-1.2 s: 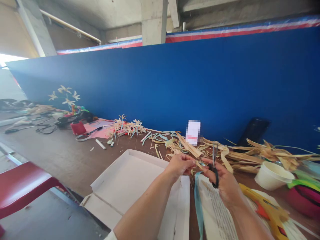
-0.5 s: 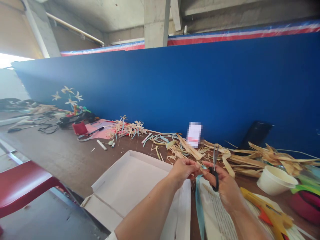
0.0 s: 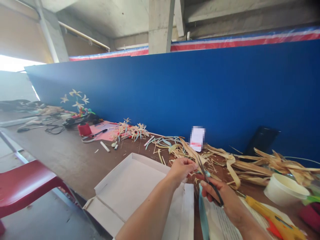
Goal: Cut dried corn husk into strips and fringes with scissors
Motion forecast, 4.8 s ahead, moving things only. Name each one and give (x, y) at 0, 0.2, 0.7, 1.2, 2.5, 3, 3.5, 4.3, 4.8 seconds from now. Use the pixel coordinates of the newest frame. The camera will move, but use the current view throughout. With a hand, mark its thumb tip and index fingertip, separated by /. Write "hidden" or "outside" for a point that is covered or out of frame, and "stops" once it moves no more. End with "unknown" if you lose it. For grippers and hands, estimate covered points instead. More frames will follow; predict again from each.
black-handled scissors: (206, 178) (206, 180) (205, 179) (209, 176) (253, 176) (256, 176) (255, 177) (242, 174) (226, 173)
small piece of dried corn husk: (198, 167) (198, 167) (198, 167) (200, 169) (216, 197) (212, 195) (210, 188) (208, 179) (212, 177)
left hand: (198, 165)/(196, 168) (198, 165)/(194, 167) (198, 165)/(194, 167) (200, 166)/(196, 168) (213, 198)/(214, 200) (210, 192)/(210, 195) (210, 196)/(205, 197) (206, 181)/(204, 181) (213, 180)/(209, 180)
right hand: (201, 180)/(196, 178) (201, 182)/(195, 180) (200, 183)/(195, 182) (203, 177)/(199, 174) (238, 170)/(238, 165) (240, 169)/(238, 165) (242, 169)/(238, 164) (225, 170)/(227, 165) (213, 176)/(215, 165)

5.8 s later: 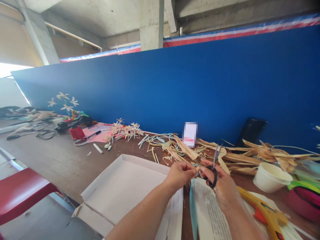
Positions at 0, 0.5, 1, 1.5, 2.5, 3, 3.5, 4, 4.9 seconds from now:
black-handled scissors: (214, 167) (212, 166) (197, 174) (196, 174) (198, 171) (192, 176) (191, 176) (193, 174) (196, 171)
small piece of dried corn husk: (198, 169) (199, 171) (188, 163) (187, 162) (185, 160) (183, 157) (183, 158) (183, 157) (185, 159)
left hand: (199, 170)/(195, 173) (200, 171)/(196, 174) (190, 160)/(188, 163) (190, 160)/(187, 163) (186, 158)/(185, 159) (183, 154)/(182, 155) (183, 154)/(182, 155) (184, 154)/(183, 156) (185, 157)/(184, 157)
right hand: (200, 168)/(202, 160) (199, 170)/(202, 159) (189, 174)/(185, 172) (188, 176)/(185, 174) (190, 172)/(188, 171) (186, 178)/(182, 173) (186, 177)/(182, 174) (187, 176)/(183, 174) (190, 172)/(188, 168)

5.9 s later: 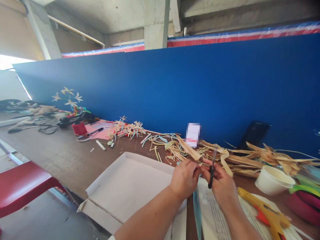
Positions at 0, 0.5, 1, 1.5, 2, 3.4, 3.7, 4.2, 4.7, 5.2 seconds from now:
black-handled scissors: (213, 167) (214, 167) (215, 167) (216, 167) (216, 167) (196, 176) stops
small piece of dried corn husk: (201, 165) (202, 167) (202, 169) (202, 170) (202, 171) (186, 156) stops
left hand: (198, 170)/(200, 171) (198, 173)/(204, 172) (204, 171)/(199, 169) (205, 172)/(202, 174) (205, 172)/(201, 173) (187, 155)/(186, 157) stops
right hand: (200, 169)/(204, 157) (202, 170)/(206, 158) (202, 170)/(205, 159) (204, 169)/(206, 159) (204, 168)/(206, 159) (189, 178)/(185, 173) stops

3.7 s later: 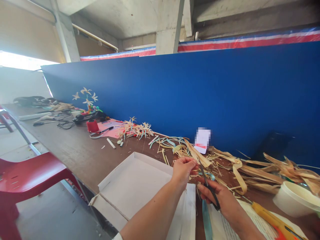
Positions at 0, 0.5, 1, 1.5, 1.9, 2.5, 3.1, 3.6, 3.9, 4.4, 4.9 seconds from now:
right hand: (199, 184)/(194, 179) (199, 185)/(194, 179) (199, 184)/(195, 179) (199, 183)/(195, 181) (199, 183)/(195, 182) (199, 183)/(195, 180) (200, 184)/(194, 180) (199, 184)/(194, 181) (199, 184)/(195, 182) (199, 185)/(198, 190) (198, 184)/(196, 186)

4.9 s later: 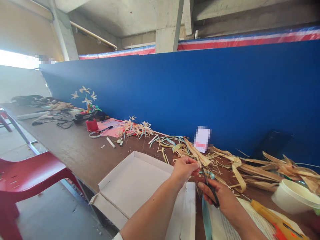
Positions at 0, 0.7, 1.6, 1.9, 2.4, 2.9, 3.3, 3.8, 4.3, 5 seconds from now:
black-handled scissors: (206, 182) (207, 181) (207, 179) (226, 176) (226, 177) (226, 177) (227, 176) (231, 177) (226, 177) (223, 178)
small piece of dried corn husk: (199, 165) (201, 165) (201, 164) (203, 168) (210, 178) (211, 178) (212, 179) (211, 174) (209, 172) (207, 170)
left hand: (201, 164)/(198, 165) (201, 165)/(200, 166) (203, 165)/(201, 167) (205, 169)/(201, 169) (211, 181)/(207, 178) (216, 182)/(209, 181) (213, 185)/(210, 183) (207, 175)/(205, 174) (207, 169)/(204, 171) (208, 169)/(204, 171)
right hand: (198, 183)/(196, 185) (199, 182)/(195, 181) (199, 180)/(197, 180) (213, 174)/(214, 167) (213, 175)/(214, 166) (212, 177)/(214, 166) (214, 176)/(216, 167) (217, 175)/(218, 167) (214, 175)/(213, 166) (211, 175)/(210, 168)

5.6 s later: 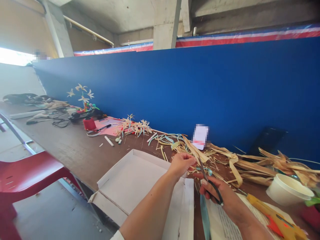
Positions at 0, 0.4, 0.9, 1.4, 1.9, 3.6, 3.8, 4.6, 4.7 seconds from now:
black-handled scissors: (206, 178) (205, 179) (205, 180) (205, 180) (205, 180) (218, 173) (226, 172) (230, 171) (230, 171)
small piece of dried corn husk: (197, 159) (196, 160) (196, 161) (196, 161) (196, 161) (201, 166) (207, 173) (215, 179) (215, 178)
left hand: (197, 159)/(195, 161) (194, 162)/(194, 163) (195, 161)/(194, 162) (196, 161)/(195, 162) (195, 161)/(195, 162) (202, 166)/(199, 167) (207, 175)/(204, 175) (218, 185)/(213, 182) (220, 186)/(214, 183)
right hand: (202, 179)/(195, 178) (200, 180)/(194, 179) (198, 180)/(194, 179) (198, 180)/(194, 179) (198, 181)/(194, 180) (207, 172)/(205, 167) (214, 170)/(213, 162) unknown

